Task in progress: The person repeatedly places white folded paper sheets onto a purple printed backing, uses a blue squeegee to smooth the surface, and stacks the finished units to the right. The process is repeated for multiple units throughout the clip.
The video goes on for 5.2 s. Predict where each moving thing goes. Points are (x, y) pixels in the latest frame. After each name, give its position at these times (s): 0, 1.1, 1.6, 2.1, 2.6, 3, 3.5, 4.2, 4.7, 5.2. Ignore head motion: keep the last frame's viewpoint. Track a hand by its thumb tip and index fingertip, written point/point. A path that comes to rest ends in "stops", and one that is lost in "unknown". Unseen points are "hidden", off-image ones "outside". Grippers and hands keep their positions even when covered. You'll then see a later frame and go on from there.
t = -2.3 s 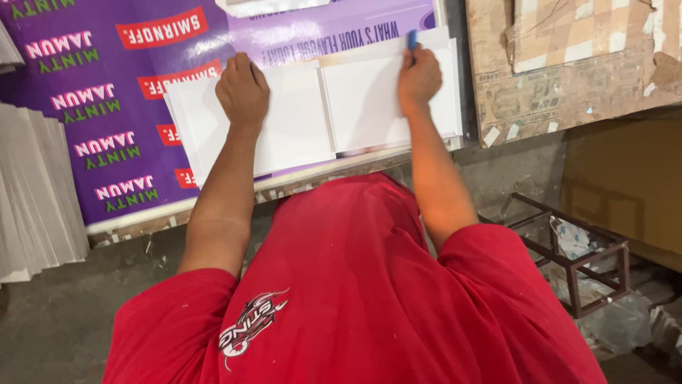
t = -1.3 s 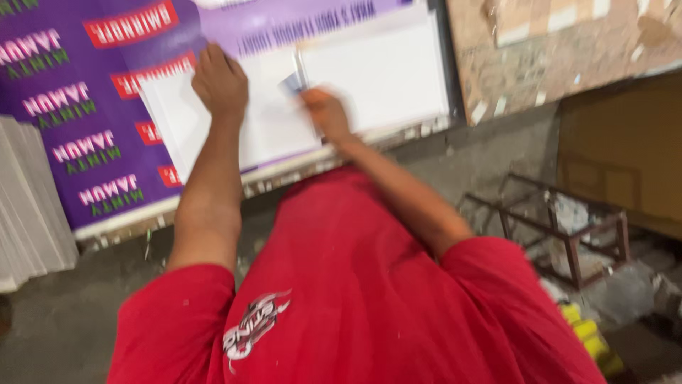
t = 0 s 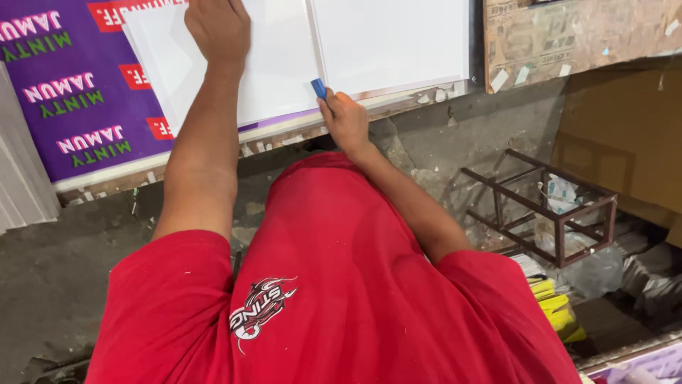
blue-tipped squeegee tool: (321, 93) outside (409, 93) outside outside (393, 20) outside outside (214, 19) (131, 55)
white folded cover board: (318, 48) (318, 48) (318, 48) (318, 48) (318, 48) (318, 48) (318, 48) (318, 48) (283, 69) (317, 65)
left hand: outside (316, 15)/outside (319, 6)/outside (319, 7)/outside (320, 10)/outside (385, 31)/(387, 22) (392, 0)/outside outside (223, 37)/(212, 13) (184, 69)/(103, 47)
right hand: (325, 102)/(329, 95) outside (413, 104)/(405, 94) outside outside (393, 20)/(386, 15) (399, 48)/(411, 32) (390, 44)/(416, 20) (404, 29)/(400, 24) (450, 48)/(444, 40)

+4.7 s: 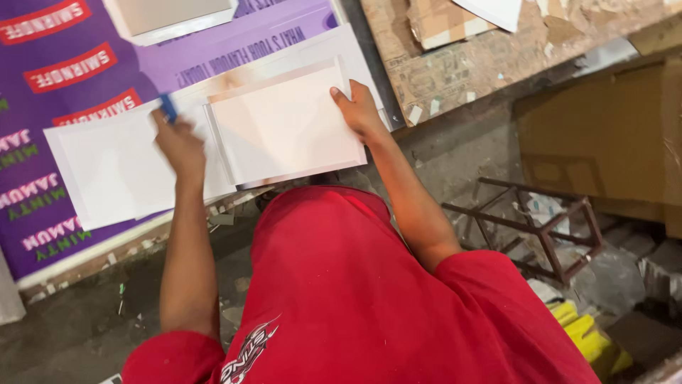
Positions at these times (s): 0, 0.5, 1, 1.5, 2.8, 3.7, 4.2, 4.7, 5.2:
blue-tipped squeegee tool: (170, 113) (101, 156) (153, 180) (201, 133) (411, 55) (171, 195) (153, 188) (94, 174) (261, 149)
white folded cover board: (221, 144) (245, 139) (318, 127) (330, 115) (542, 15) stops
white folded cover board: (494, 11) (494, 11) (494, 11) outside outside (277, 123) (273, 124) (249, 116) (249, 121)
left hand: (181, 126)/(168, 108) (150, 158)/(75, 153) (188, 177)/(145, 181) (242, 140)/(190, 139) (404, 30)/(430, 28) (184, 188)/(165, 188) (174, 180)/(179, 183) (112, 144)/(78, 152) (265, 163)/(251, 144)
right hand: (332, 90)/(330, 87) (372, 99)/(367, 93) (435, 43)/(427, 44) (478, 21)/(533, 20) (513, 35)/(510, 28) (345, 160)/(329, 104) (333, 151)/(329, 108) (311, 149)/(304, 117) (297, 142)/(290, 114)

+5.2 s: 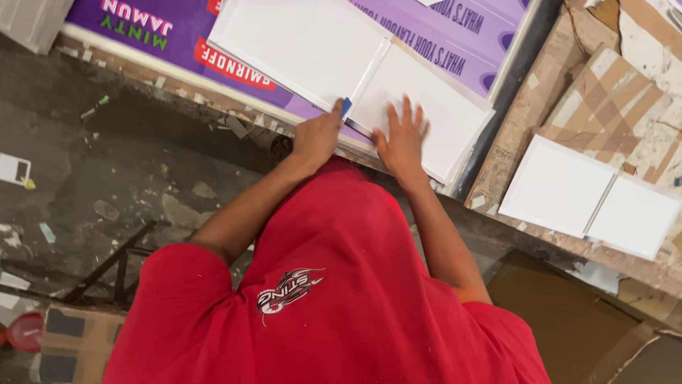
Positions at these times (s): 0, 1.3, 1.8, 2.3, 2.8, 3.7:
blue-tipped squeegee tool: (343, 110) (381, 43) outside (207, 6) (193, 29) outside
left hand: (335, 124)/(339, 99) (371, 54)/(381, 25) outside (197, 11)/(204, 3) (195, 38)/(210, 35) outside
right hand: (374, 132)/(389, 106) (344, 107)/(383, 50) (338, 111)/(381, 52) (339, 109)/(368, 49) (277, 113)/(283, 53) (275, 115)/(281, 56)

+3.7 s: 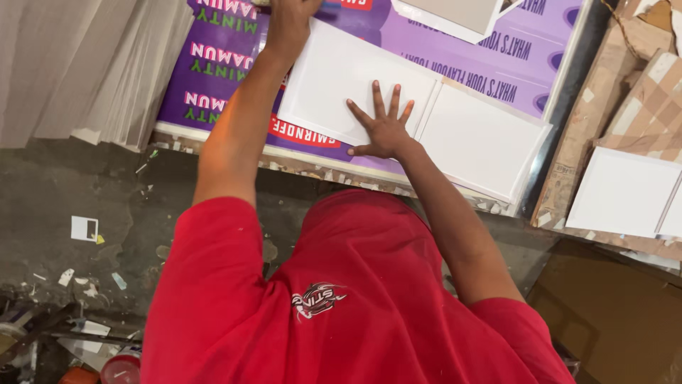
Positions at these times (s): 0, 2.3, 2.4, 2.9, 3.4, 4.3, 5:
blue-tipped squeegee tool: (266, 3) hidden (506, 74) (421, 118) (458, 131) (388, 100) (433, 70)
white folded cover board: (426, 115) hidden (514, 44) (473, 106) (444, 123) stops

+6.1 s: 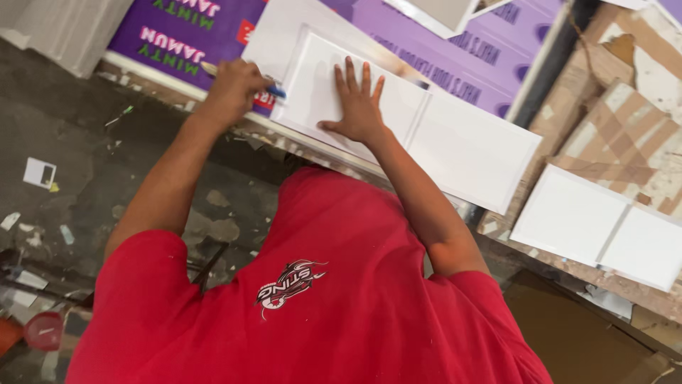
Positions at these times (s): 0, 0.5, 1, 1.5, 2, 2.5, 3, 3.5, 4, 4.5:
blue-tipped squeegee tool: (261, 86) (267, 75) (284, 2) (269, 73) (238, 136) (280, 115) (248, 92) (210, 73) (214, 55) (277, 102)
white folded cover board: (413, 128) (413, 128) (413, 128) (413, 128) (413, 128) (410, 127) (394, 119) (369, 100) (372, 100) (411, 129)
left hand: (258, 87)/(273, 84) (265, 78)/(284, 73) (298, 15)/(310, 7) (278, 85)/(288, 77) (247, 144)/(258, 131) (289, 101)/(285, 102) (259, 71)/(254, 74) (216, 54)/(215, 57) (224, 48)/(217, 49) (303, 99)/(297, 93)
right hand: (321, 130)/(340, 68) (299, 140)/(324, 71) (304, 140)/(326, 69) (301, 138)/(323, 69) (301, 138)/(326, 68) (301, 138)/(331, 76) (385, 158)/(389, 125) (408, 165)/(405, 142) (440, 175)/(442, 164) (489, 204)/(491, 196)

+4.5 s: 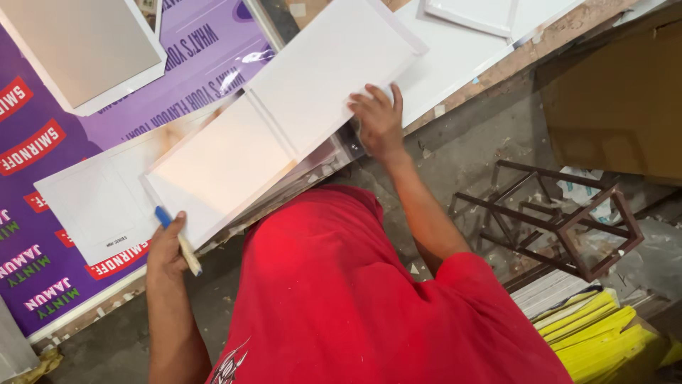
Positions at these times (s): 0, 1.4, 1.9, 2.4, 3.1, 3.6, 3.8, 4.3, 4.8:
blue-tipped squeegee tool: (174, 235) (253, 154) (383, 99) (375, 78) (233, 155) (143, 203) (122, 209) (258, 137) (186, 173)
white folded cover board: (272, 126) (381, 65) (434, 41) (443, 28) outside stops
white folded cover board: (471, 13) hidden hidden outside (239, 134) (206, 155) (213, 126) (136, 167) (136, 167)
left hand: (182, 213)/(182, 210) (281, 146)/(262, 138) (381, 77)/(380, 76) (370, 70)/(386, 70) (104, 146)/(100, 121) (134, 189)/(141, 184) (141, 188)/(128, 207) (260, 144)/(247, 140) (196, 176)/(174, 171)

